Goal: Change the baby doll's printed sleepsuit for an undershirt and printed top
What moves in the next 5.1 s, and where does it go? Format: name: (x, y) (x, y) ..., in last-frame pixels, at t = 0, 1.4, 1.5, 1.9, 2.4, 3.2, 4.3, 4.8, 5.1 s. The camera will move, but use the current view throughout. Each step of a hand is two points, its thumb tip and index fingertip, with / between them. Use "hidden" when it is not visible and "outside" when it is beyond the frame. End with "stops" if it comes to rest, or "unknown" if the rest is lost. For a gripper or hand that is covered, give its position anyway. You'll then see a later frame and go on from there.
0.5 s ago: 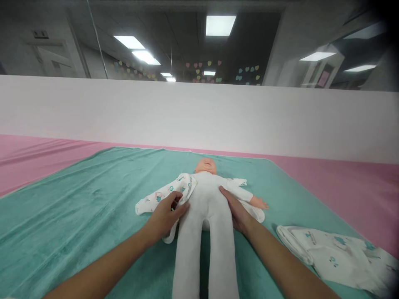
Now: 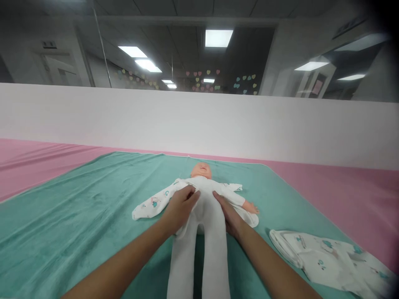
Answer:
baby doll with white cloth body: (203, 203) (191, 198) (189, 198) (182, 202) (183, 204) (183, 202) (188, 208) (191, 212) (191, 212)
white printed baby top: (181, 188) (220, 209) (219, 209) (220, 207) (222, 207) (222, 204) (200, 195) (197, 201) (201, 201)
left hand: (199, 193)/(194, 204) (214, 183)/(215, 181) (210, 182)/(212, 179) (214, 183)/(206, 182) (218, 183)/(208, 184) (204, 184)/(203, 181) (187, 178)/(188, 180) (162, 219)/(163, 209) (178, 195)/(175, 205)

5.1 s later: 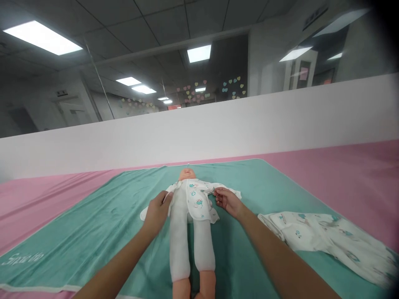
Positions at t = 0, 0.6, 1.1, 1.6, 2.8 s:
left hand: (172, 194)/(171, 204) (184, 186)/(180, 187) (190, 172)/(188, 178) (186, 179)/(188, 182) (177, 192)/(177, 194)
right hand: (217, 191)/(217, 191) (211, 195)/(211, 202) (209, 196)/(211, 204) (210, 195)/(211, 203) (360, 271)/(345, 250)

